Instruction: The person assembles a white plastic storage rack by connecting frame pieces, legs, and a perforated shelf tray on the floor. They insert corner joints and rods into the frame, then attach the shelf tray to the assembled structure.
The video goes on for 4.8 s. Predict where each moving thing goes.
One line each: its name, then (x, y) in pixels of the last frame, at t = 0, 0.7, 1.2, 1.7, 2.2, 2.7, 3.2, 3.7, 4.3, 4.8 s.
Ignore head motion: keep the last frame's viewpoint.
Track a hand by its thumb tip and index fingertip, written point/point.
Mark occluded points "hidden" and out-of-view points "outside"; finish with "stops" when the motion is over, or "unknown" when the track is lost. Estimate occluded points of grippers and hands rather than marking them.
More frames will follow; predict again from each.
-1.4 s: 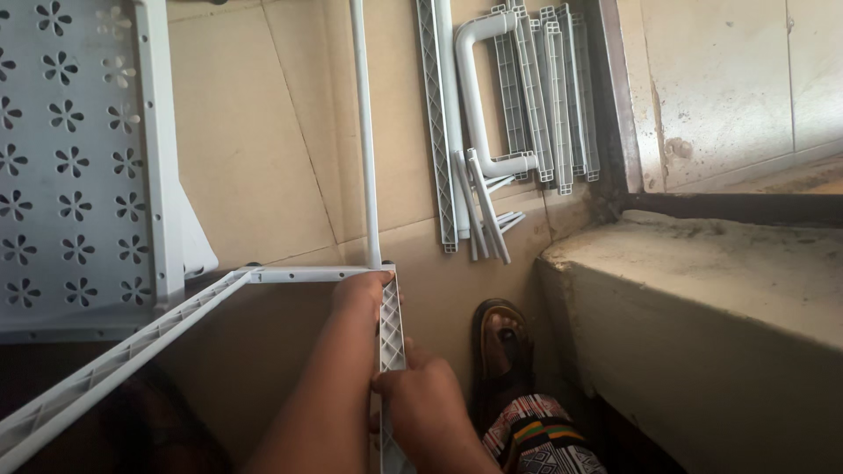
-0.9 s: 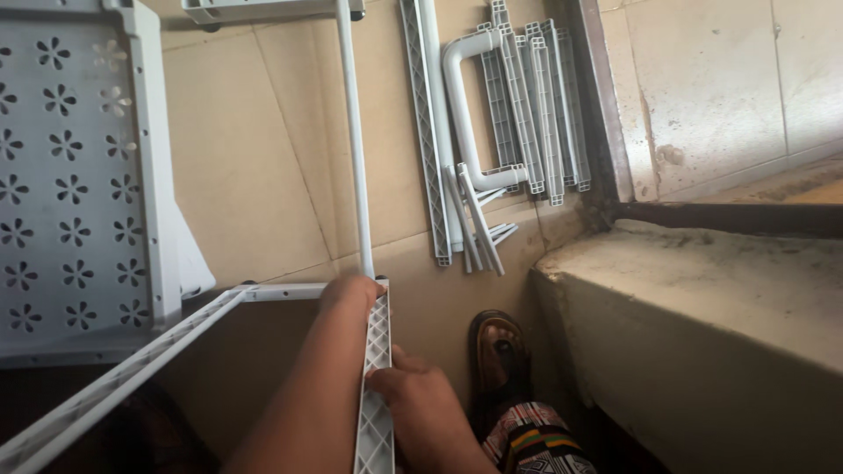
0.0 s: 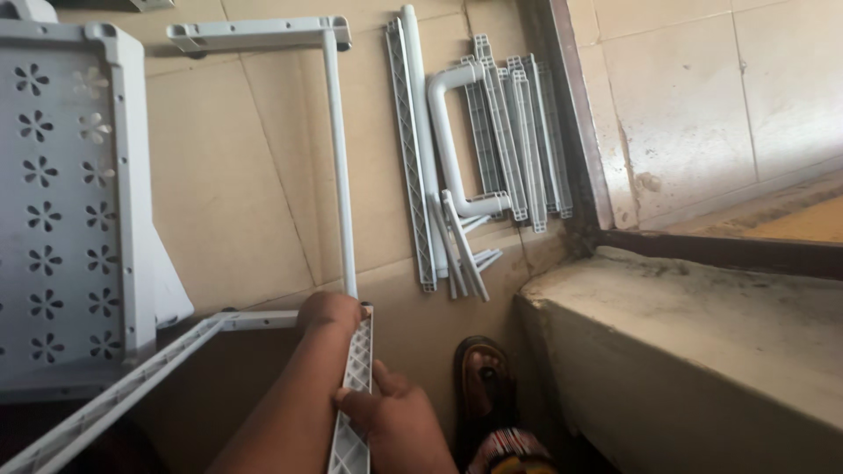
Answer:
white rack base frame with connecting rod: (341, 178) (333, 178) (363, 219) stops
white lattice rack leg: (410, 155) (410, 155) (410, 155) (410, 155) (410, 155) (410, 155) (412, 155) (373, 193) (312, 220) (324, 215)
left hand: (359, 301)/(348, 309) (359, 308)/(346, 314) (360, 323)/(360, 341) (377, 218)/(353, 227) (374, 218)/(358, 211) (424, 210)/(395, 207) (421, 199)/(395, 200) (390, 213)/(394, 221) (344, 256)/(345, 209) (358, 285)/(396, 290)
right hand: (341, 396)/(334, 373) (342, 381)/(355, 363) (366, 339)/(378, 309) (379, 332)/(394, 297) (398, 316)/(408, 288) (416, 327)/(419, 310) (410, 346)/(414, 333) (430, 331)/(443, 324) (380, 339)/(397, 321) (405, 331)/(447, 307)

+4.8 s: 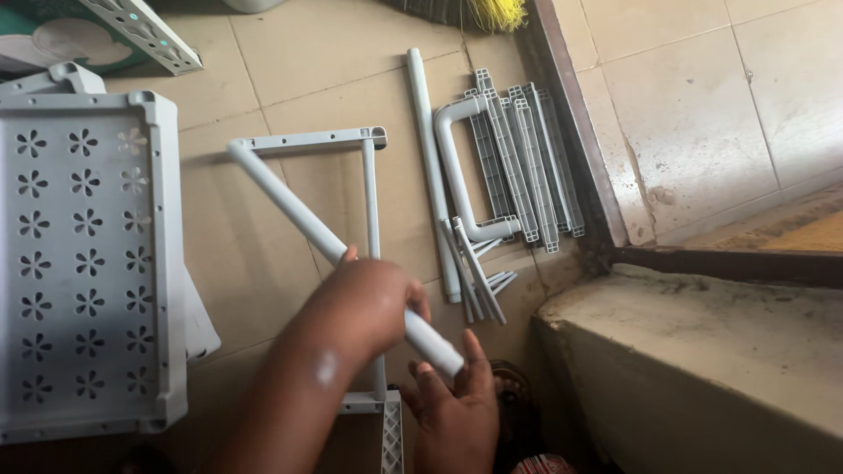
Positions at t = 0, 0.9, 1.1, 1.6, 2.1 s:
white lattice rack leg: (348, 259) (217, 222) (207, 226) (201, 164) (195, 97)
left hand: (381, 321)/(417, 324) (371, 167)/(395, 134) (364, 166)/(379, 135) (350, 152)/(361, 146) (358, 137)/(348, 149)
right hand: (427, 363)/(468, 336) (400, 370)/(431, 351) (393, 375)/(422, 357) (381, 381)/(409, 357) (367, 387)/(389, 360)

